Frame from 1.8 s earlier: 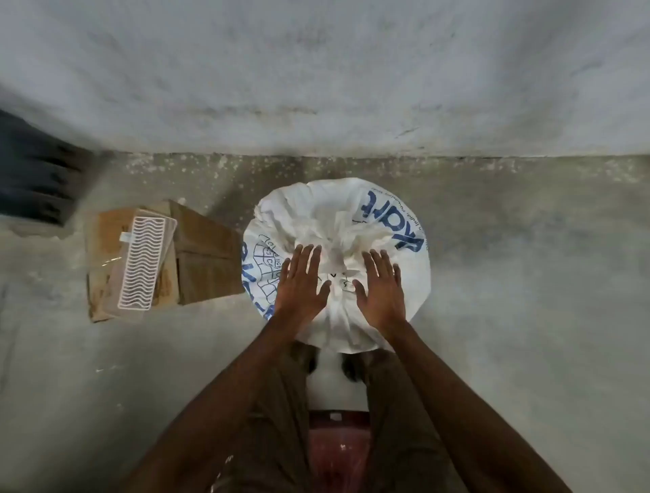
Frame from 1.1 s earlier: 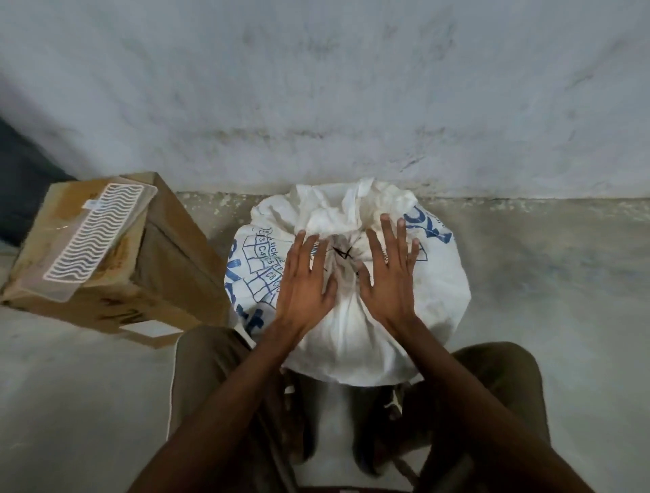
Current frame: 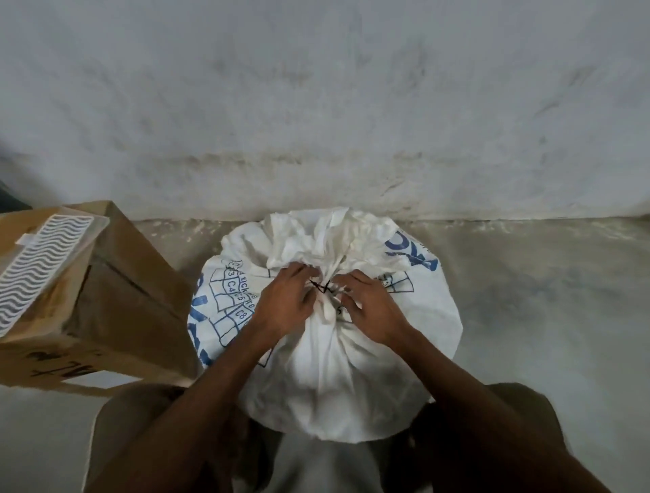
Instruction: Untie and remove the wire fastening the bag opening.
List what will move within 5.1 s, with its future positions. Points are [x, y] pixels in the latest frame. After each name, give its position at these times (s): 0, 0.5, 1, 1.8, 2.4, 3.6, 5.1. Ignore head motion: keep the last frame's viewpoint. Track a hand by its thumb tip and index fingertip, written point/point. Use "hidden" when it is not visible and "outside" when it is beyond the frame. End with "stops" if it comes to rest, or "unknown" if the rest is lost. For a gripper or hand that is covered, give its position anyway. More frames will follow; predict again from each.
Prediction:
thin black wire tie: [323, 288] [323, 291] [326, 287] [317, 277] [313, 274] [324, 282] [328, 292]
left hand: [312, 291]/[318, 274] [311, 289]/[316, 281] [310, 290]/[309, 270] [318, 276]/[309, 274] [309, 252]/[302, 253] [317, 281]/[316, 278] [319, 287]/[322, 283]
right hand: [343, 294]/[333, 281] [332, 294]/[331, 294] [329, 289]/[331, 285] [334, 282]/[327, 252] [320, 261]/[320, 244] [333, 277]/[330, 272] [334, 282]/[333, 284]

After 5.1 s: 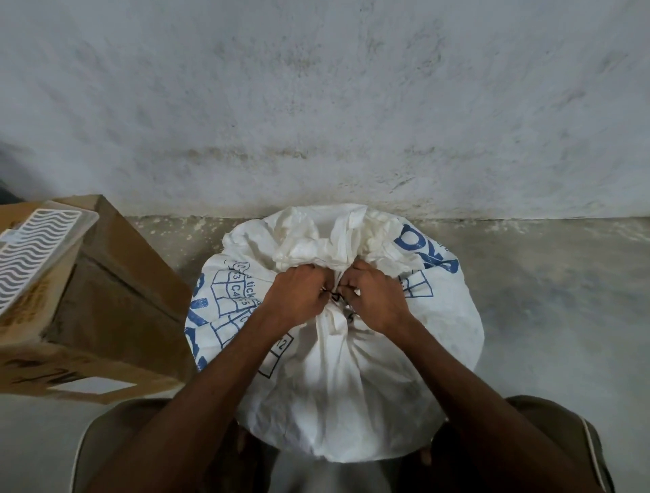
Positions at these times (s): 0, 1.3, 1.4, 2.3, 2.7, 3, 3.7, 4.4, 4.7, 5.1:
thin black wire tie: [336, 296] [334, 288] [333, 286] [332, 287] [334, 285] [325, 286] [325, 287] [324, 287] [327, 285] [332, 285]
left hand: [326, 290]/[330, 286] [320, 291]/[330, 283] [321, 288]/[329, 276] [327, 288]/[326, 284] [332, 282]/[325, 280] [324, 283]/[317, 288] [315, 287]/[321, 283] [322, 273]/[324, 279] [303, 291]/[319, 282] [327, 287]/[331, 284]
right hand: [344, 286]/[343, 287] [348, 275]/[347, 279] [346, 274]/[345, 276] [336, 294]/[331, 290] [336, 294]/[332, 293] [330, 289]/[327, 286] [334, 292]/[334, 295] [338, 289]/[336, 292] stops

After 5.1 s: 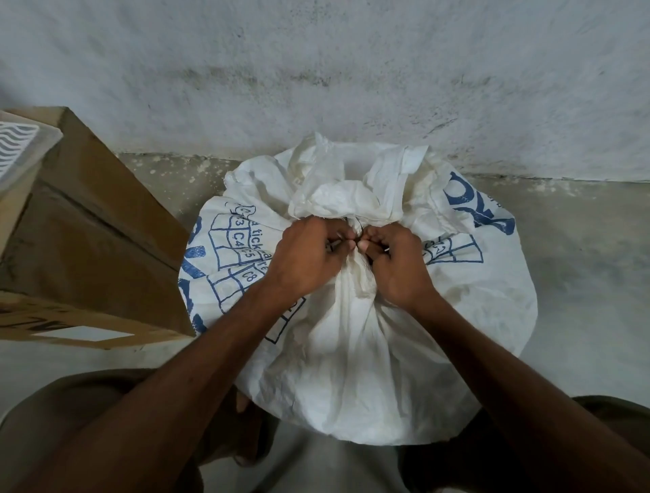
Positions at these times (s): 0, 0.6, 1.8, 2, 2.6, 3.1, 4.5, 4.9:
thin black wire tie: [356, 240] [358, 234] [367, 227] [369, 233] [376, 232] [366, 214] [26, 203] [38, 178]
left hand: [351, 241]/[356, 238] [347, 234]/[352, 246] [348, 220]/[350, 228] [310, 209]/[308, 202] [362, 255]/[356, 223] [319, 268]/[345, 238] outside outside
right hand: [364, 243]/[361, 245] [361, 240]/[358, 235] [367, 230]/[361, 229] [369, 229]/[364, 229] [374, 217]/[374, 215] [354, 225]/[352, 225] outside outside

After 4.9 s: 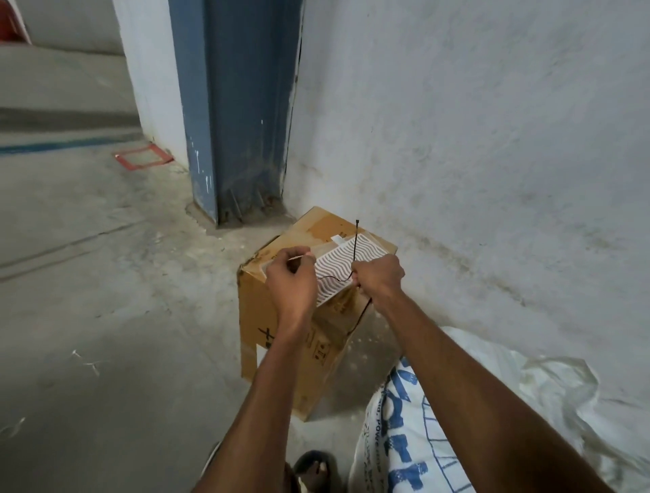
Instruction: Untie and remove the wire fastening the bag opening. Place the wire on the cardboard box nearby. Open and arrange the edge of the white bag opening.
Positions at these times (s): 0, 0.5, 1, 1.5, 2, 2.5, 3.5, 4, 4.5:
white woven sack with blue print: [487, 427] [487, 427] [487, 427] [487, 427] outside outside outside outside outside
thin black wire tie: [352, 269] [330, 265] [334, 274] stops
left hand: [305, 253]/[306, 245] [357, 269]/[360, 261] [535, 392]/[537, 393] [625, 427]/[591, 407] [594, 446]/[574, 403] outside outside outside outside
right hand: [350, 266]/[364, 264] [381, 272]/[381, 280] [549, 402]/[552, 409] outside/[641, 474] [629, 484]/[630, 472] outside outside outside outside

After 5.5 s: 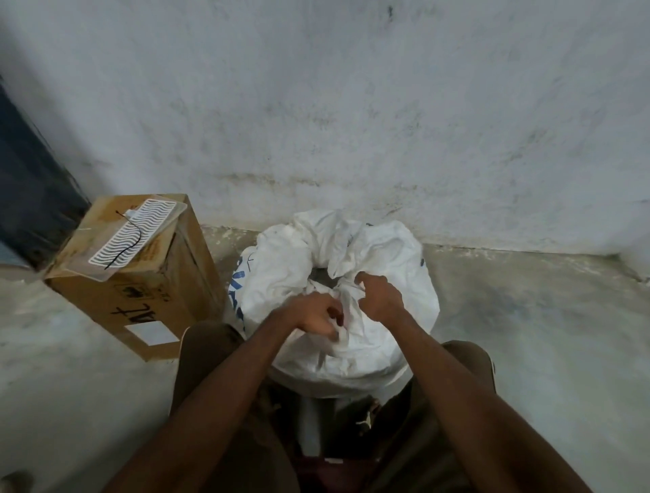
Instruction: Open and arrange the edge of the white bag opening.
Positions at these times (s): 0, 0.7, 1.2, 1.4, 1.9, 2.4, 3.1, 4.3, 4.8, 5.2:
left hand: [337, 341]/[341, 324] [310, 280]/[302, 238] [288, 266]/[283, 232] [307, 264]/[295, 221] [301, 255]/[296, 236] [278, 259]/[267, 240] [262, 242]/[259, 229] [298, 193]/[279, 211] [308, 218]/[301, 226] [315, 200]/[305, 195]
right hand: [363, 301]/[360, 281] [364, 282]/[371, 272] [368, 263]/[363, 228] [369, 254]/[365, 240] [382, 236]/[398, 239] [366, 247]/[392, 222] [369, 263]/[363, 211] [329, 204]/[330, 203] [324, 202]/[331, 217] [357, 207]/[353, 213]

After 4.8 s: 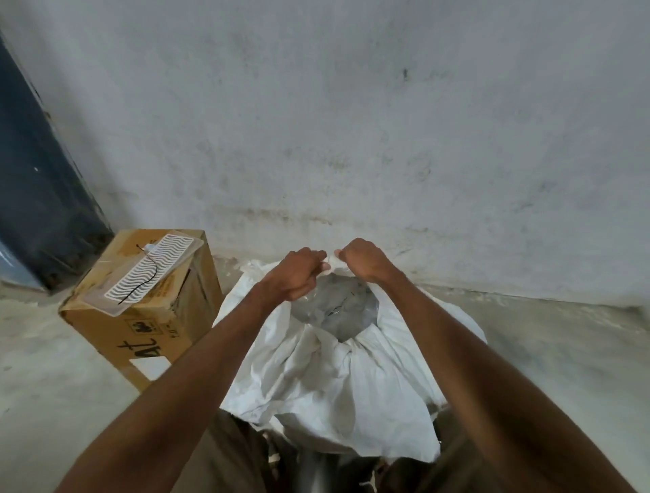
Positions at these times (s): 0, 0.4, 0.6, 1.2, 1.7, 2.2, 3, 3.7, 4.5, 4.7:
left hand: [321, 266]/[314, 272] [328, 248]/[318, 242] [349, 261]/[346, 260] [354, 264]/[353, 247] [361, 266]/[346, 276] [388, 270]/[379, 278] [398, 277]/[391, 275] [411, 302]/[425, 280] [410, 356]/[405, 294] [386, 332]/[384, 306]
right hand: [337, 250]/[344, 266] [369, 256]/[365, 261] [366, 248]/[364, 258] [379, 251]/[383, 271] [384, 275]/[391, 285] [399, 255]/[392, 276] [408, 257]/[397, 279] [428, 305]/[418, 300] [437, 281]/[438, 282] [461, 283]/[465, 285]

